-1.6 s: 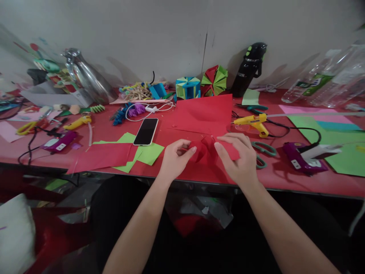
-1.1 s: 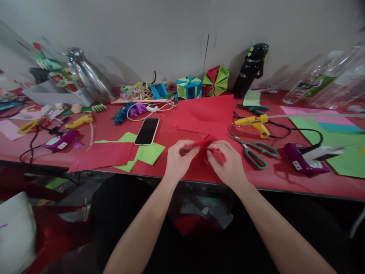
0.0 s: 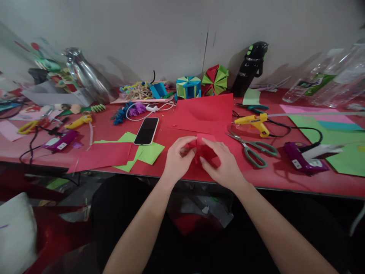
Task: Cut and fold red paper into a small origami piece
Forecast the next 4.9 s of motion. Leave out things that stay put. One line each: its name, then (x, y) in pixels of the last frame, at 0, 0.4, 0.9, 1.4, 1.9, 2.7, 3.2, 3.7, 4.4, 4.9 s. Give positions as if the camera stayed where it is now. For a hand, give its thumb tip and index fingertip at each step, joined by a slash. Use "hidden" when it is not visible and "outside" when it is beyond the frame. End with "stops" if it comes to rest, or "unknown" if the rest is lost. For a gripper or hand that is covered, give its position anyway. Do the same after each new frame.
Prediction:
folded red origami paper: (203, 147) (203, 150) (209, 147) (209, 145) (208, 148) (210, 170) (209, 170) (207, 178) (208, 178) (207, 171)
left hand: (194, 149)/(198, 139) (193, 148)/(194, 143) (193, 153)/(195, 146) (195, 155)/(196, 145) (193, 148)/(197, 143) (205, 158)/(205, 154) (204, 158)/(202, 154) (206, 161)/(205, 159) (207, 165)/(205, 159) (206, 162)/(204, 154)
right hand: (203, 159)/(201, 141) (205, 158)/(204, 140) (209, 153)/(211, 142) (213, 150)/(212, 142) (211, 149)/(208, 144) (211, 153)/(210, 157) (209, 153)/(209, 158) (207, 164)/(207, 165) (207, 159)/(207, 165) (210, 160)/(208, 163)

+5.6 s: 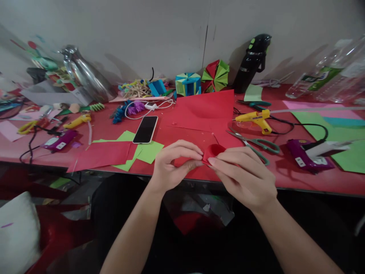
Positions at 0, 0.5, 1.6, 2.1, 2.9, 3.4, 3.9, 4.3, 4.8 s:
folded red origami paper: (210, 155) (206, 156) (201, 163) (200, 162) (208, 162) (206, 157) (203, 154) (201, 158) (198, 150)
left hand: (204, 165)/(204, 159) (205, 167)/(200, 161) (199, 164)/(199, 163) (201, 168)/(196, 158) (203, 164)/(203, 157) (194, 155)/(192, 152) (189, 153)/(188, 150) (191, 153)/(190, 151) (189, 144)/(186, 143)
right hand: (216, 166)/(206, 163) (212, 163)/(206, 163) (207, 171)/(198, 165) (208, 172)/(197, 165) (210, 168)/(205, 163) (228, 149)/(220, 142) (214, 165)/(208, 148) (211, 169)/(211, 167) (211, 160)/(212, 163)

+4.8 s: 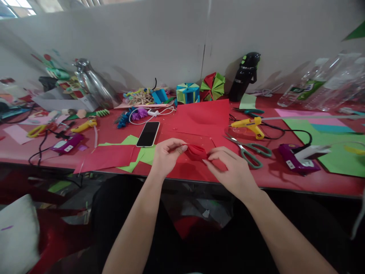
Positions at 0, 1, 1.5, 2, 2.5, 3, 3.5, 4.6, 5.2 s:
folded red origami paper: (197, 152) (195, 148) (196, 147) (200, 147) (200, 149) (201, 148) (198, 146) (194, 144) (204, 151)
left hand: (189, 147)/(186, 146) (184, 140)/(181, 139) (184, 141)/(181, 140) (188, 143)/(186, 141) (189, 142)/(186, 142) (191, 143)/(187, 146) (187, 142)/(182, 144) (182, 141)/(176, 143) (194, 145)/(187, 148)
right hand: (208, 161)/(209, 163) (205, 156)/(205, 155) (208, 151)/(204, 148) (212, 145)/(205, 148) (207, 147)/(206, 144) (213, 143)/(214, 139) (212, 146)/(211, 139) (209, 150)/(209, 152) (216, 143)/(219, 156)

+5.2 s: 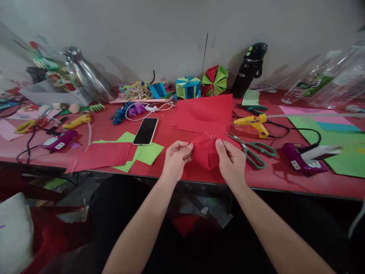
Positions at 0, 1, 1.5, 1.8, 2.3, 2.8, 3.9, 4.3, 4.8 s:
folded red origami paper: (205, 151) (200, 151) (201, 153) (200, 153) (205, 148) (203, 149) (203, 146) (203, 142) (201, 144)
left hand: (195, 144)/(187, 147) (192, 146)/(187, 143) (187, 143)/(189, 144) (190, 144)/(189, 145) (200, 149)/(200, 149) (199, 147)/(198, 149) (192, 143)/(192, 143) (187, 140)/(187, 140) (185, 138)/(186, 139)
right hand: (219, 143)/(221, 156) (212, 160)/(206, 152) (217, 162)/(201, 157) (202, 168)/(197, 153) (206, 152)/(204, 148) (206, 154)/(202, 151) (206, 152)/(209, 139) (203, 152)/(203, 149) (201, 154)/(203, 153)

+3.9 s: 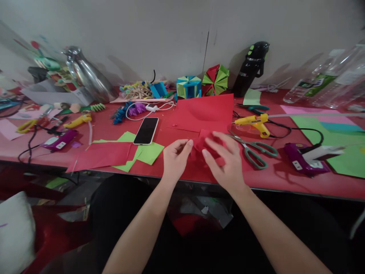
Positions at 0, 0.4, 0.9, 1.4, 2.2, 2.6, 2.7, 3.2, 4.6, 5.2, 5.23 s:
folded red origami paper: (204, 146) (204, 141) (202, 143) (195, 140) (202, 140) (204, 133) (202, 134) (202, 136) (199, 137) (196, 134) (196, 134)
left hand: (193, 142)/(193, 143) (187, 139)/(188, 140) (185, 138)/(186, 139) (176, 133)/(178, 134) (182, 125)/(184, 126) (187, 118)/(188, 120) (185, 118)/(186, 121) (183, 124)/(186, 127) (183, 122)/(182, 126) (181, 120)/(180, 123) (180, 120)/(179, 123)
right hand: (207, 152)/(210, 139) (204, 151)/(203, 149) (202, 154)/(203, 153) (212, 146)/(210, 146) (204, 150)/(207, 155) (199, 146)/(204, 151) (197, 146)/(201, 152) (189, 156)/(188, 152) (200, 147)/(207, 161) (206, 146)/(207, 154) (207, 146)/(207, 153)

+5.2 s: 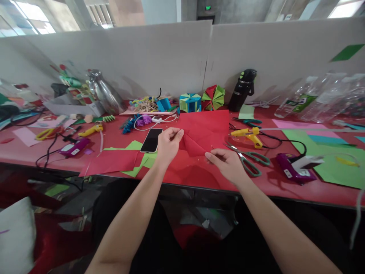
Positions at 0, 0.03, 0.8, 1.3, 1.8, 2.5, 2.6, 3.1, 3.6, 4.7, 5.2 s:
folded red origami paper: (197, 143) (197, 143) (215, 152) (206, 151) (201, 145) (200, 159) (200, 159) (203, 154) (205, 152) (203, 159) (205, 164)
left hand: (185, 132)/(184, 134) (184, 131)/(183, 134) (202, 145)/(202, 148) (193, 139)/(193, 142) (188, 136)/(187, 139) (199, 162)/(186, 158) (199, 161)/(182, 158) (201, 155)/(185, 160) (198, 153)/(191, 159) (200, 152)/(198, 148) (203, 156)/(197, 161)
right hand: (206, 154)/(207, 161) (207, 154)/(207, 160) (210, 151)/(216, 139) (206, 152)/(210, 146) (208, 152)/(214, 149) (207, 161)/(214, 163) (208, 161)/(215, 163) (210, 152)/(209, 157) (212, 151)/(218, 157) (209, 151)/(206, 152) (209, 151)/(218, 163)

